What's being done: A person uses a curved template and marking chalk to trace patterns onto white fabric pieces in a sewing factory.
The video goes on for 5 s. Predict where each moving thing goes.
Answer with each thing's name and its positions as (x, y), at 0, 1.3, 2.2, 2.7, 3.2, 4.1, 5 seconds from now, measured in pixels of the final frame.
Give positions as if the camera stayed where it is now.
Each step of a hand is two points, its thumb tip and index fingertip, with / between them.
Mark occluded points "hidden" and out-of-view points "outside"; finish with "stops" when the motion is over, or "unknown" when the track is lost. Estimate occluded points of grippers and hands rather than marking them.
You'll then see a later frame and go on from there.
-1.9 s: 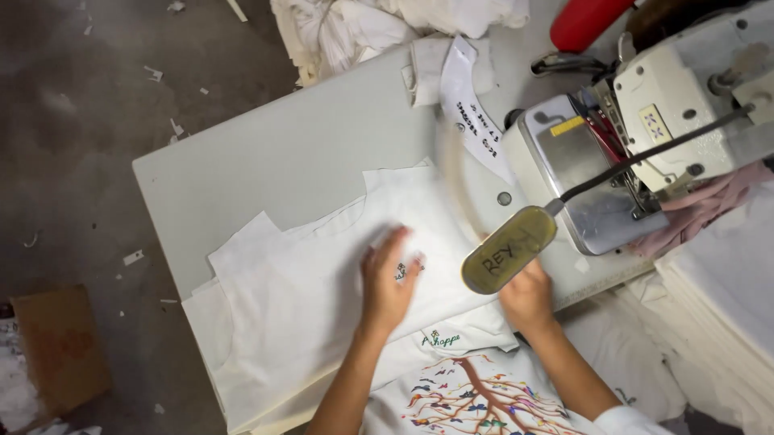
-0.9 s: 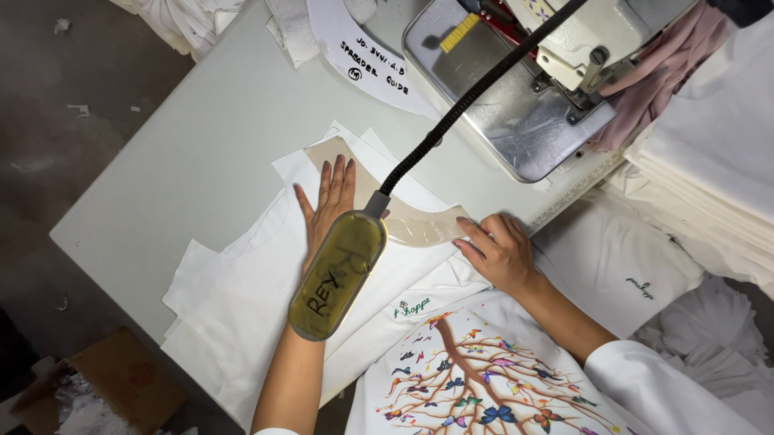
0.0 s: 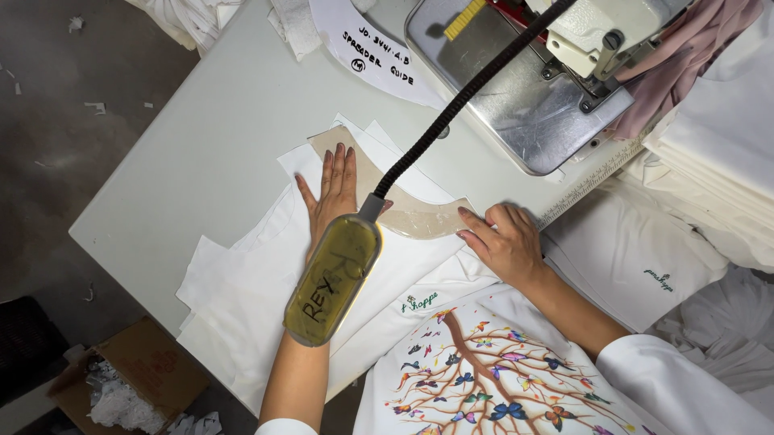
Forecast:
curved template marked L with tan back: (389, 208) (380, 191) (383, 204) (383, 199) (373, 204) (364, 174) (375, 196)
small white marking chalk: hidden hidden (395, 182) (338, 174) (316, 134) (360, 207) hidden
left hand: (394, 202)/(351, 149) (403, 205)/(359, 166) (421, 240)/(353, 172) (417, 237)/(361, 177) (409, 243)/(347, 176) (356, 191)/(356, 161) (348, 294)/(317, 253)
right hand: (462, 232)/(460, 211) (462, 237)/(450, 239) (402, 181)/(397, 179) (340, 174)/(333, 174) (321, 130)/(316, 124) (361, 209)/(357, 205) (401, 232)/(401, 195)

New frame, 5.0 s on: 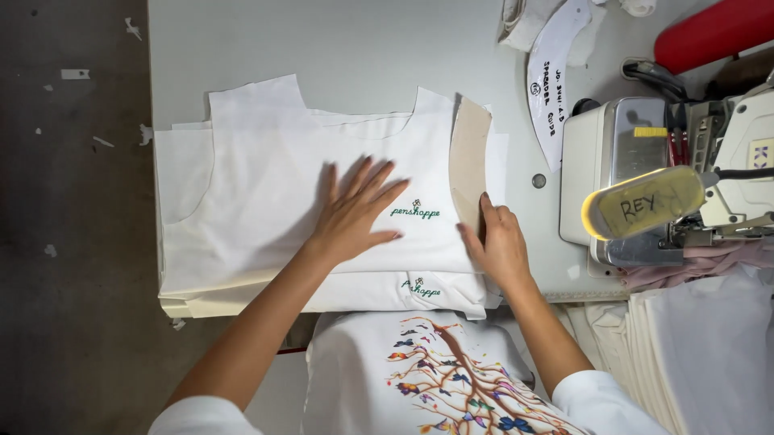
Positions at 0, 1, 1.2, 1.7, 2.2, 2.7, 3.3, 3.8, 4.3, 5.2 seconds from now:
curved template marked L with tan back: (468, 181) (290, 195) (281, 198) (284, 195) (283, 194) (278, 196) (289, 206) (288, 203) stops
small white marking chalk: hidden hidden hidden hidden hidden hidden hidden (322, 140) (308, 90) hidden
left hand: (398, 234)/(407, 181) (217, 291)/(196, 264) (294, 303)/(265, 258) (292, 301)/(263, 255) (306, 306)/(265, 253) (313, 313)/(264, 257) (282, 218)/(283, 140) (284, 217)/(294, 154) (281, 206)/(293, 152) (275, 196)/(302, 157)
right hand: (465, 224)/(485, 198) (297, 232)/(298, 246) (295, 240)/(296, 256) (304, 185)/(320, 163) (297, 183)/(306, 149) (284, 182)/(289, 143) (298, 191)/(301, 154) (322, 149)/(320, 139) (310, 94)/(308, 91) (308, 230)/(305, 235)

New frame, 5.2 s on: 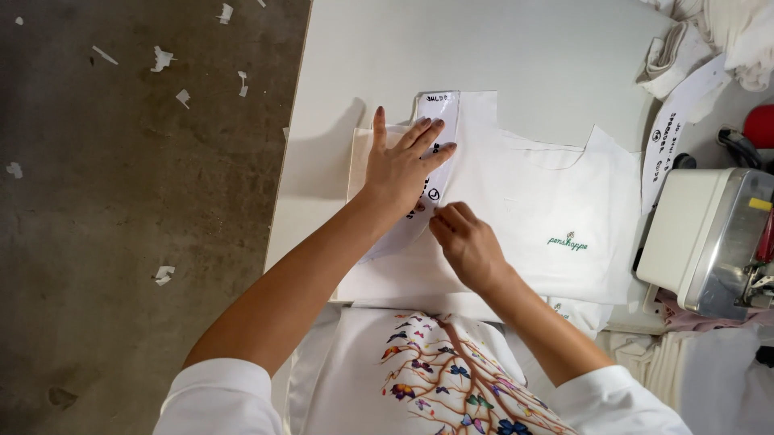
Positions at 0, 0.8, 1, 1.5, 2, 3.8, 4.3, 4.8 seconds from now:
curved template marked L with tan back: (426, 187) (427, 191) (428, 191) (428, 188) (421, 99) hidden hidden (411, 59)
small white marking chalk: hidden (417, 247) (447, 244) (508, 239) (565, 234) hidden hidden hidden
white shirt panel with green logo: (505, 224) (505, 224) (505, 224) (505, 224) (505, 224) hidden (678, 370) (678, 370)
white shirt panel with green logo: (559, 312) (559, 312) (559, 312) (559, 312) (559, 312) (559, 312) (563, 248) (532, 237)
left hand: (413, 182)/(453, 147) (387, 235)/(439, 180) (395, 235)/(442, 179) (406, 236)/(446, 175) (375, 147)/(442, 95) outside (582, 330)/(594, 321) (390, 229)/(382, 223)
right hand: (440, 223)/(436, 228) (423, 250)/(418, 247) (410, 255)/(406, 259) (345, 269)/(347, 278) (570, 234)/(571, 234) unknown

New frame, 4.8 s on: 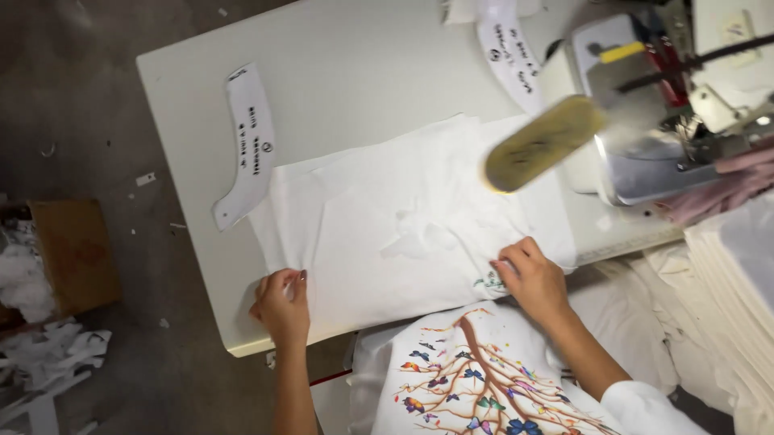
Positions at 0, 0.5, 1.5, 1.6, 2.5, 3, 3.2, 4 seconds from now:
white shirt panel with green logo: (405, 230) (382, 234) (397, 237) (399, 234) (401, 236) (401, 236) (402, 234) (413, 249)
left hand: (307, 274)/(297, 273) (372, 234)/(370, 212) (380, 230)/(373, 205) (388, 236)/(378, 213) (383, 324)/(383, 304) (322, 299)/(296, 287) (312, 312)/(303, 314) (264, 294)/(258, 287)
right hand: (498, 267)/(502, 255) (395, 260)/(409, 213) (419, 330)/(427, 302) (447, 299)/(456, 278) (461, 307)/(462, 291) (534, 274)/(542, 270) (549, 281)/(556, 280) (599, 226)/(600, 215)

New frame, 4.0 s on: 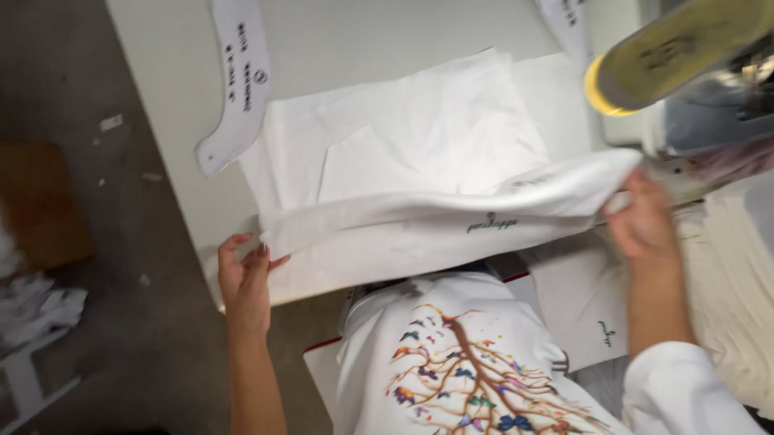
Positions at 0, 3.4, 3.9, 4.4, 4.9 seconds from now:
white shirt panel with green logo: (435, 199) (398, 155) (409, 191) (391, 197) (367, 194)
left hand: (258, 250)/(250, 244) (97, 281)/(76, 275) (315, 240)/(292, 220) (292, 268)/(276, 272) (286, 288)/(273, 288)
right hand: (623, 180)/(625, 169) (763, 212)/outside (540, 189)/(538, 176) (408, 148)/(399, 141) (300, 121)/(294, 118)

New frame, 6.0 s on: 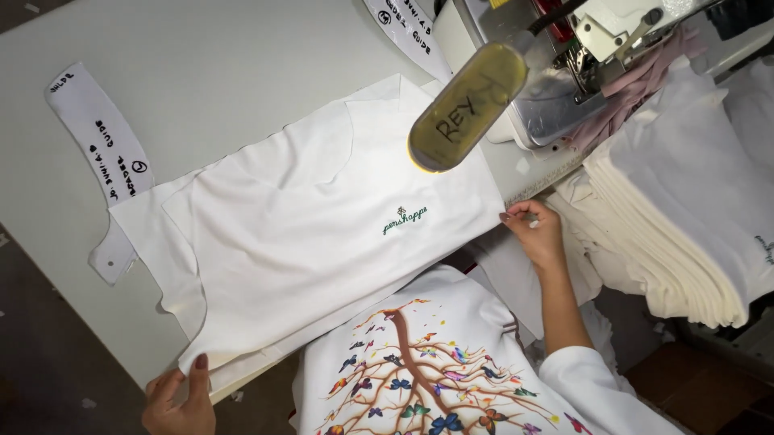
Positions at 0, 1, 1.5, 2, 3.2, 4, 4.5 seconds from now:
curved template marked L with tan back: (118, 167) (118, 167) (118, 167) (118, 167) (118, 167) outside (393, 147)
white shirt panel with green logo: (333, 230) (339, 188) (403, 349) (306, 191) (319, 221) stops
right hand: (502, 216)/(510, 214) (694, 78)/(706, 82) (692, 101)/(705, 79) (664, 82)/(656, 59) (376, 131)/(376, 113) (362, 145)/(362, 113) (442, 196)/(427, 169)

